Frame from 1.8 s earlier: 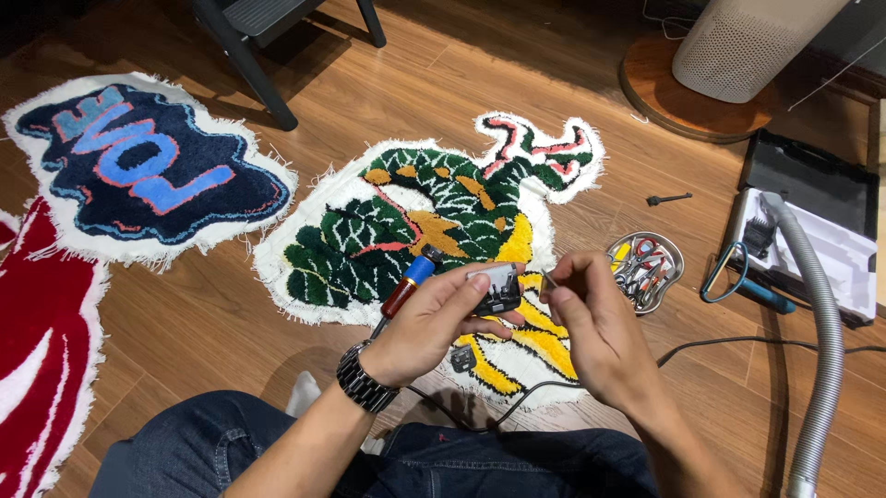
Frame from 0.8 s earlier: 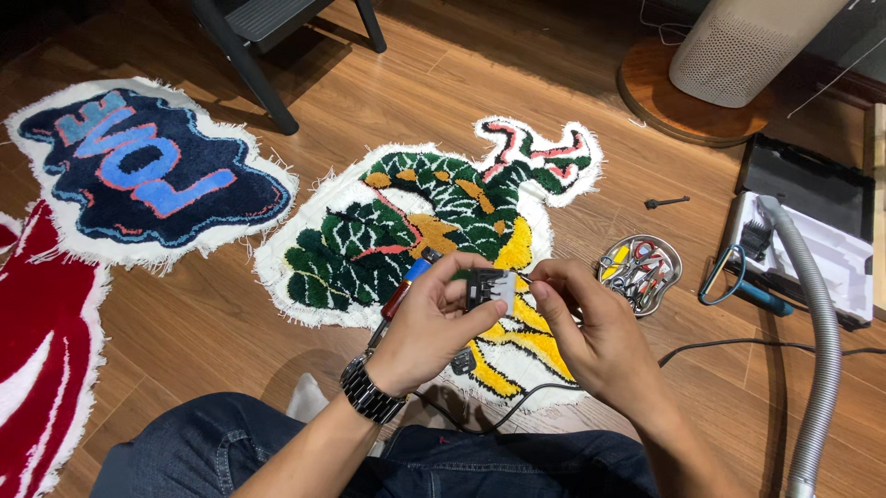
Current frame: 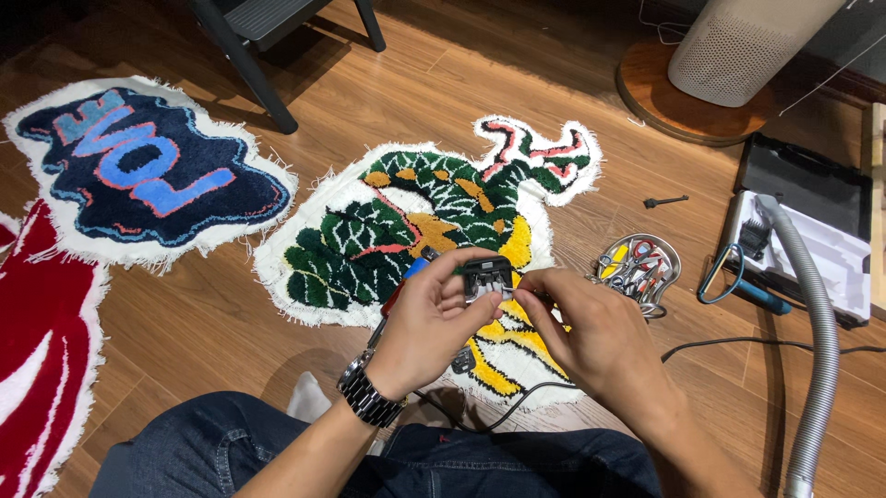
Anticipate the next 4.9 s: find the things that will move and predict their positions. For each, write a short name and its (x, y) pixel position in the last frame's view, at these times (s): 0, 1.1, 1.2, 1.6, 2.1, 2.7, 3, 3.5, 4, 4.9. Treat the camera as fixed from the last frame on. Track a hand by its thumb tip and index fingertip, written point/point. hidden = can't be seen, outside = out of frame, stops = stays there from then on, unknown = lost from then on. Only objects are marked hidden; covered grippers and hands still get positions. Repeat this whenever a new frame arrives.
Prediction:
black and silver clipper blade head: (487, 278) (495, 281) (496, 282) (497, 286) (493, 283) (497, 283) (500, 283) (499, 286) (501, 289) (488, 288)
thin metal forceps: (519, 292) (581, 313) (582, 314) (577, 320) (572, 319) (572, 321) (576, 321) stops
left hand: (501, 298)/(497, 259) (495, 289)/(499, 249) (495, 291)/(497, 251) (496, 302)/(499, 253) (494, 299)/(499, 244) (495, 299)/(505, 244) (500, 299)/(507, 242) (498, 300)/(504, 248) (500, 307)/(510, 253) (480, 299)/(487, 249)
right hand: (517, 300)/(522, 297) (520, 311)/(530, 299) (519, 311)/(526, 300) (518, 317)/(520, 303) (513, 314)/(513, 302) (515, 315)/(514, 307) stops

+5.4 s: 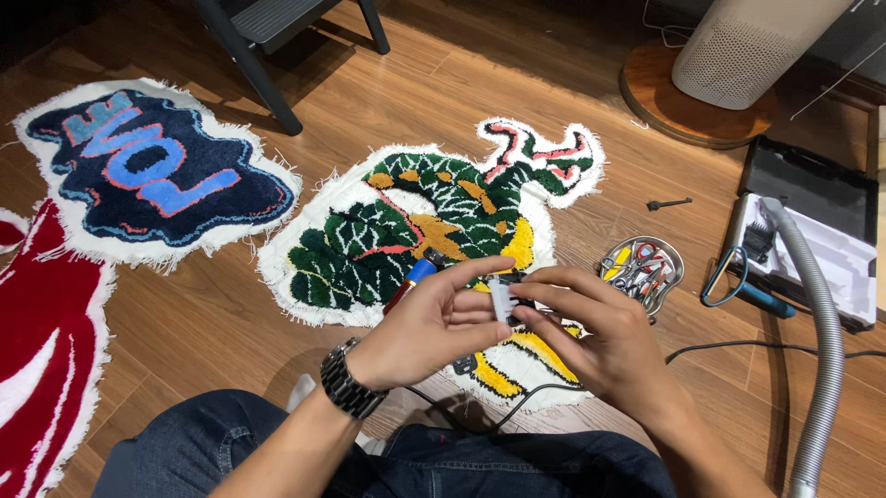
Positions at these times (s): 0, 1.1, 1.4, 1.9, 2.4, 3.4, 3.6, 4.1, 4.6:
black and silver clipper blade head: (507, 297) (519, 284) (520, 290) (513, 288) (505, 281) (505, 310) (505, 311) (504, 320) (501, 322)
thin metal forceps: hidden hidden hidden hidden hidden (597, 329) (593, 335) (582, 344) (575, 347)
left hand: (508, 333)/(517, 262) (510, 296)/(518, 272) (504, 287)/(514, 279) (503, 281)/(514, 273) (520, 299)/(527, 263) (500, 288)/(523, 286) (503, 290)/(520, 282) (496, 296)/(514, 291) (491, 297)/(513, 293)
right hand: (521, 316)/(510, 293) (531, 307)/(533, 288) (566, 303)/(563, 275) (541, 303)/(542, 292) (540, 312)/(538, 289) (530, 325)/(529, 309) (528, 325)/(530, 310) (519, 332)/(523, 322) (515, 334)/(518, 328)

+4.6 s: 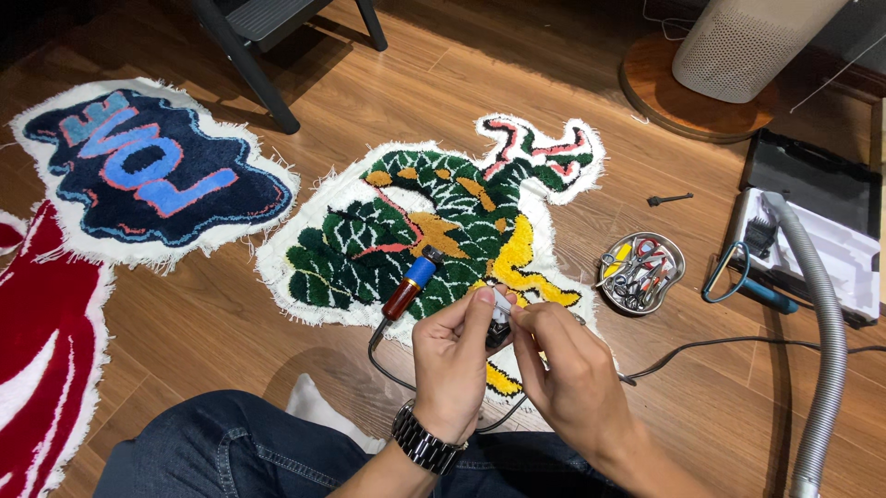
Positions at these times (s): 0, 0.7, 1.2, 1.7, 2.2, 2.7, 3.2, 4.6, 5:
black and silver clipper blade head: (498, 320) (498, 320) (500, 322) (503, 328) (514, 325) (514, 312) (509, 314) (523, 312) (526, 308)
thin metal forceps: (573, 344) (587, 308) (587, 308) (584, 316) hidden hidden hidden hidden hidden
left hand: (488, 294)/(511, 290) (491, 305)/(498, 297) (493, 311)/(504, 301) (497, 315)/(505, 304) (499, 314)/(510, 300) (506, 316)/(509, 297) (501, 308)/(511, 292) (502, 308)/(497, 319) (509, 307)/(503, 316)
right hand: (513, 331)/(516, 325) (523, 318)/(518, 310) (525, 331)/(511, 312) (528, 332)/(518, 320) (534, 322)/(537, 310) (515, 327)/(515, 305) (511, 328)/(515, 308) (507, 325)/(524, 303) (513, 320)/(527, 304)

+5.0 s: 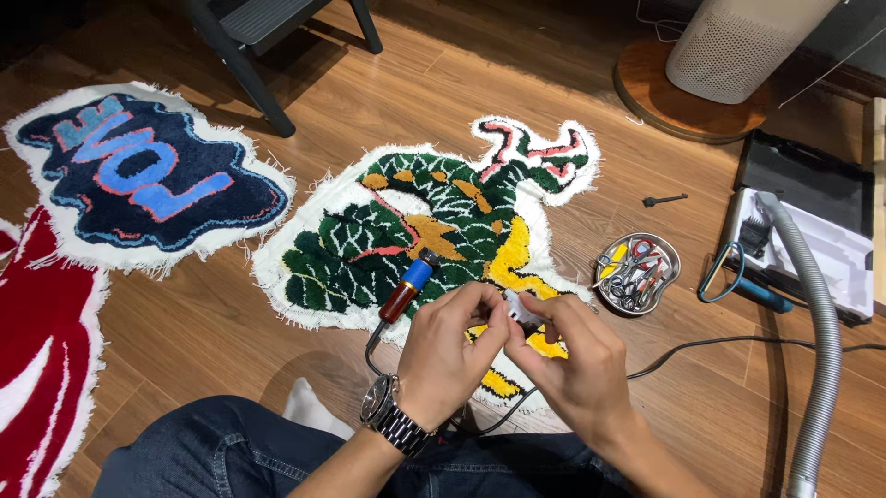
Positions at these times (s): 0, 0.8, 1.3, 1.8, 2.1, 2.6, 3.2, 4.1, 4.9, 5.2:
black and silver clipper blade head: (522, 310) (487, 305) (492, 300) (498, 297) (505, 300) (508, 303) (488, 285) (431, 341) (424, 363) hidden
thin metal forceps: hidden (533, 285) (526, 308) hidden hidden hidden hidden (524, 355) (522, 361) (507, 364)
small white blade piece: hidden hidden hidden hidden hidden hidden (494, 304) (492, 324) (487, 338) (471, 341)
left hand: (505, 308)/(499, 318) (484, 293)/(497, 280) (503, 315)/(491, 280) (506, 315)/(505, 261) (506, 319)/(508, 257) (507, 321)/(520, 267) (492, 304)/(489, 252) (432, 343)/(433, 320) (426, 362)/(428, 351) (461, 356)/(460, 330)
right hand: (509, 322)/(523, 306) (542, 297)/(534, 294) (528, 318)/(526, 306) (515, 321)/(523, 330) (512, 324)/(514, 338) (517, 329)/(523, 345) (495, 329)/(496, 283) (479, 334)/(480, 320) (490, 349)/(488, 333) (476, 350)/(473, 333)

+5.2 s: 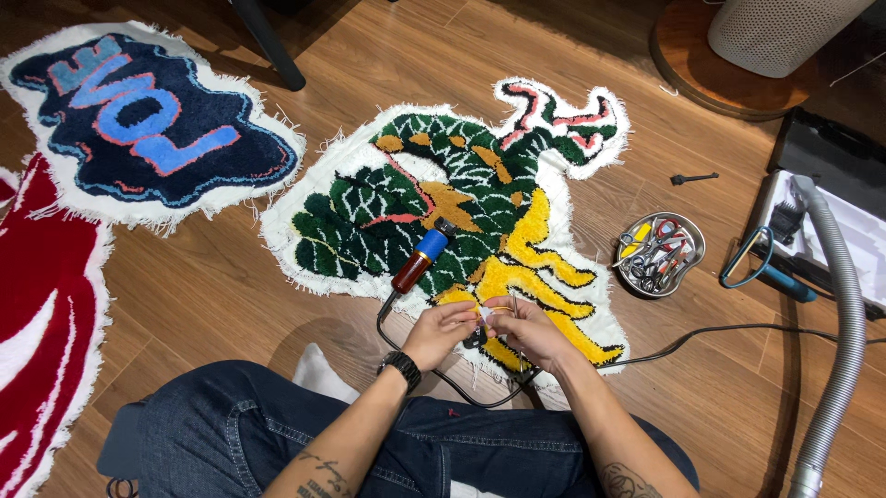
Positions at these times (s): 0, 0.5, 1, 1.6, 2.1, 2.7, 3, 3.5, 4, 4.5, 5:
thin metal forceps: (519, 339) (527, 336) (529, 335) (535, 324) (544, 310) (588, 308) (598, 309) (594, 311) (586, 313) (546, 327) (530, 329)
small white blade piece: (483, 314) (494, 308) (500, 302) (510, 292) (522, 278) (592, 263) (598, 264) (594, 266) (573, 274) (515, 292) (502, 305)
left hand: (473, 329)/(472, 302) (489, 314)/(490, 302) (488, 305)/(491, 299) (500, 289)/(501, 289) (505, 278)/(505, 278) (541, 259)/(537, 258) (568, 242)/(565, 242) (548, 233)/(547, 223) (460, 214)/(429, 197) (425, 221)/(400, 207) (444, 332)/(440, 329)
right hand: (488, 324)/(485, 306) (499, 309)/(494, 301) (505, 302)/(495, 299) (515, 296)/(503, 295) (527, 286)/(520, 288) (598, 272)/(589, 272) (606, 274)/(595, 276) (599, 275)/(591, 274) (580, 278)/(576, 274) (516, 293)/(515, 292) (501, 306)/(501, 301)

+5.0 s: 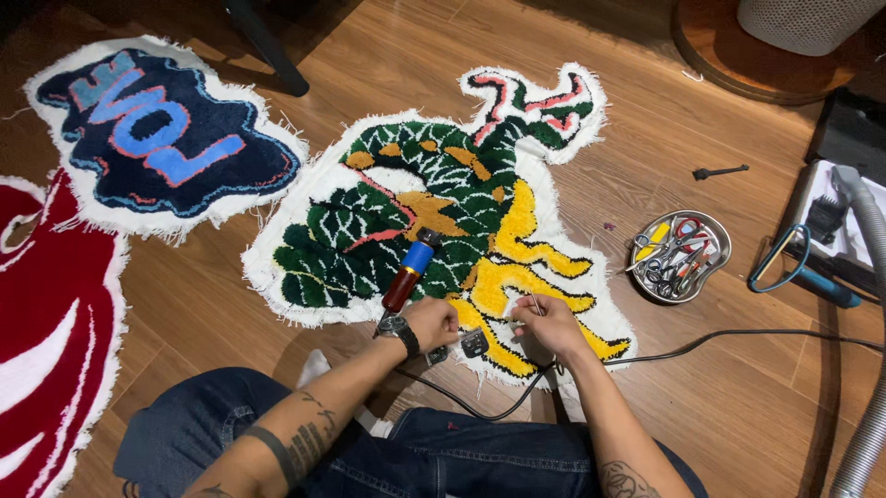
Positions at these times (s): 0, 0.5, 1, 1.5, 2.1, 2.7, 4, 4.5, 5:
black and silver clipper blade head: (438, 354) (438, 354) (438, 354) (438, 354) (476, 338) (476, 329) (487, 318) (488, 317) (489, 311)
thin metal forceps: (543, 336) (536, 332) (522, 337) (514, 338) (533, 335) stops
small white blade piece: (514, 310) (496, 312) (481, 314) (469, 316) (499, 322) (501, 323) (489, 315) (488, 312) (484, 306)
left hand: (455, 337)/(451, 333) (476, 330)/(469, 318) (475, 317)/(477, 312) (458, 316)/(463, 310) (479, 347)/(475, 327) (488, 340)/(476, 324) (483, 318)/(491, 305) (487, 316)/(493, 302) (480, 312)/(486, 297)
right hand: (512, 311)/(513, 306) (503, 316)/(502, 309) (486, 318)/(484, 311) (478, 322)/(475, 311) (505, 325)/(503, 316) (504, 325)/(501, 316) (488, 323)/(491, 306) (496, 313)/(494, 308) (502, 317)/(494, 297)

